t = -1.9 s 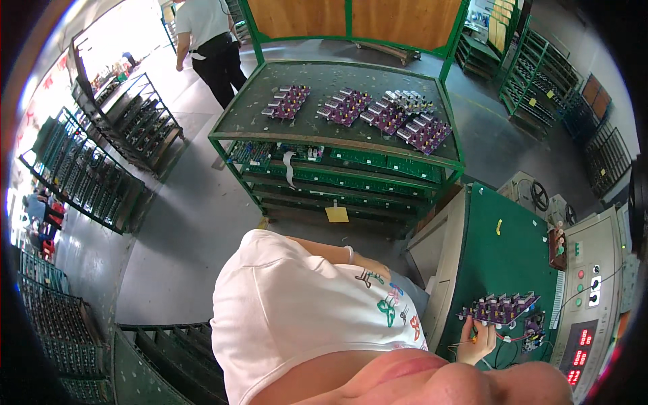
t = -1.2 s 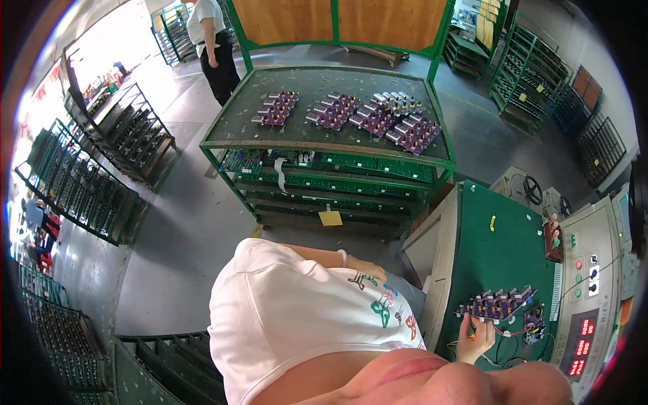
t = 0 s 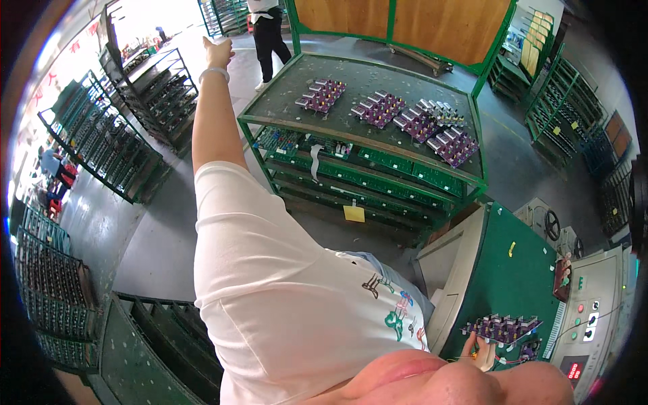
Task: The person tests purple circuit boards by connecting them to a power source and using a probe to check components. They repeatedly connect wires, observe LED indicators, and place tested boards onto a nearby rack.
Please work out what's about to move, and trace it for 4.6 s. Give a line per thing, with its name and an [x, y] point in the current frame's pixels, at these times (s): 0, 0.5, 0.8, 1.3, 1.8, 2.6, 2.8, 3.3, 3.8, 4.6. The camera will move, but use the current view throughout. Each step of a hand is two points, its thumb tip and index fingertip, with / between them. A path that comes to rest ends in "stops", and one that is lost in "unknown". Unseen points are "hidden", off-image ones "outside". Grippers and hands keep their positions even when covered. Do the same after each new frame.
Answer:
purple circuit board: [501, 328] [502, 327] [502, 326] [502, 326] [498, 326] [505, 315] stops
small orange-handled screwdriver: [475, 351] [475, 349] [475, 349] [476, 350] [467, 348] [452, 346] [462, 358] [453, 351] [495, 317] [511, 323]
orange and yellow wire harness: hidden hidden hidden hidden hidden [459, 365] [468, 373] [464, 368] [491, 348] [491, 348]
red power cable with white connector: hidden hidden hidden hidden hidden [506, 349] [506, 349] [506, 349] [517, 359] [524, 358]
left hand: [230, 41]/[201, 40] [209, 36]/[195, 38] [204, 36]/[178, 34] [237, 24]/[199, 27] [413, 132]/[439, 112] [474, 322]/[520, 311] stops
right hand: [476, 332]/[479, 340] [476, 331]/[479, 338] [476, 332]/[480, 338] [477, 331]/[480, 337] [468, 333]/[473, 339] [462, 335]/[469, 327] [472, 340]/[480, 335] [472, 334]/[479, 333] [497, 316]/[505, 306] [511, 315]/[517, 310]

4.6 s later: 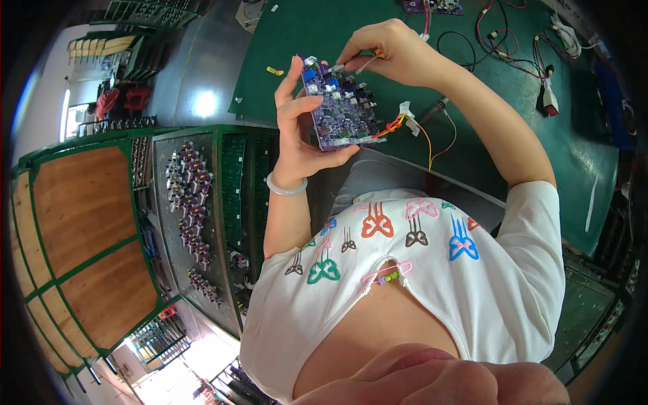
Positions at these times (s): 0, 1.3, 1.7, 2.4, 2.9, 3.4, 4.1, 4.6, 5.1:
purple circuit board: [339, 108] [369, 52] [368, 52] [354, 48] [385, 45] [389, 53] [375, 49] stops
small orange-handled screwdriver: [369, 61] hidden [443, 66] hidden hidden hidden [405, 107] [392, 102] [394, 95]
left hand: [363, 147]/[322, 94] [346, 23]/outside [314, 17]/outside [306, 24]/[316, 4] [369, 5]/outside [380, 12]/outside [328, 24]/outside [323, 26]/outside [322, 25]/outside
right hand: [356, 63]/[345, 57] [542, 102]/[543, 80] [442, 65]/[437, 51] [460, 33]/[461, 33] [485, 33]/[485, 33] [479, 53]/[478, 49] [407, 73]/[389, 62] [386, 72]/[398, 66] [396, 72]/[385, 57]

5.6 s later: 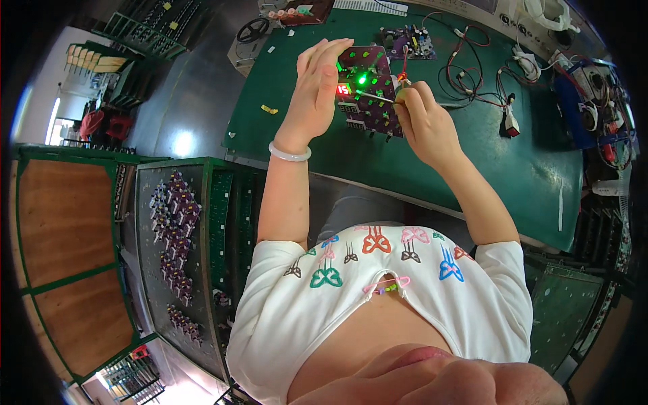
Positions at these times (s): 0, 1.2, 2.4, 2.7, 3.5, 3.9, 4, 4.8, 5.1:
purple circuit board: [368, 89] [367, 90] [366, 90] [366, 90] [366, 89] [366, 89] [364, 88] [363, 97] [360, 102]
right hand: [394, 109]/[402, 100] [388, 110]/[394, 106] [391, 114]/[393, 109] [391, 113]/[393, 109] [393, 113]/[393, 109] [390, 113]/[391, 106] [388, 112]/[391, 106] [510, 111]/[510, 110] [507, 126]/[507, 110]

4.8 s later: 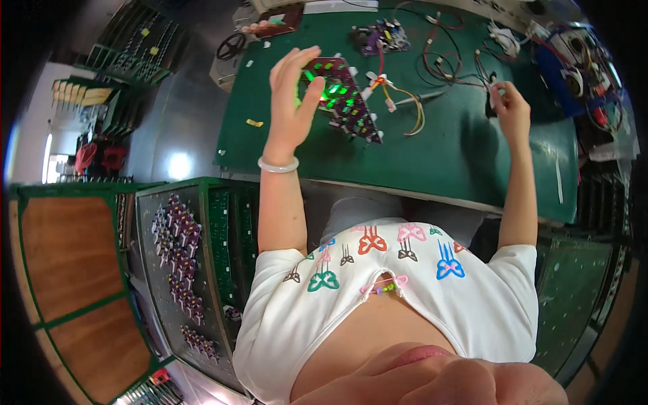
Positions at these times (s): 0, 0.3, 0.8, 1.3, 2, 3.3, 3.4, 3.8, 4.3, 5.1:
purple circuit board: [341, 98] [339, 103] [330, 119] [334, 124] [337, 122] [329, 119] [327, 120] [329, 117] [331, 117] [359, 108]
small orange-handled screwdriver: hidden hidden hidden [370, 150] [388, 131] [349, 74] [354, 66] [351, 61] [350, 67] [382, 106]
orange and yellow wire harness: [385, 87] [385, 87] [385, 87] [387, 136] [382, 125] [385, 121] stops
red power cable with white connector: [382, 61] [382, 61] [382, 61] [382, 61] [382, 61] [335, 76] [330, 80] [328, 70] [325, 68] [387, 61]
left hand: [324, 79]/[318, 54] [319, 80]/[314, 55] [322, 111]/[303, 67] [335, 121]/[318, 76] [343, 125]/[327, 79] [325, 132]/[316, 82] [323, 133]/[315, 82] [324, 140]/[318, 83] [331, 139]/[322, 81] [359, 104]/[337, 49]
right hand: [493, 90]/[494, 89] [493, 106]/[490, 90] [440, 103]/[434, 87] [376, 126]/[344, 129] [364, 114]/[363, 110] [335, 83]/[329, 74] [332, 83]/[329, 75] [331, 74]/[324, 65] [327, 75]/[319, 66] [491, 113]/[488, 93]

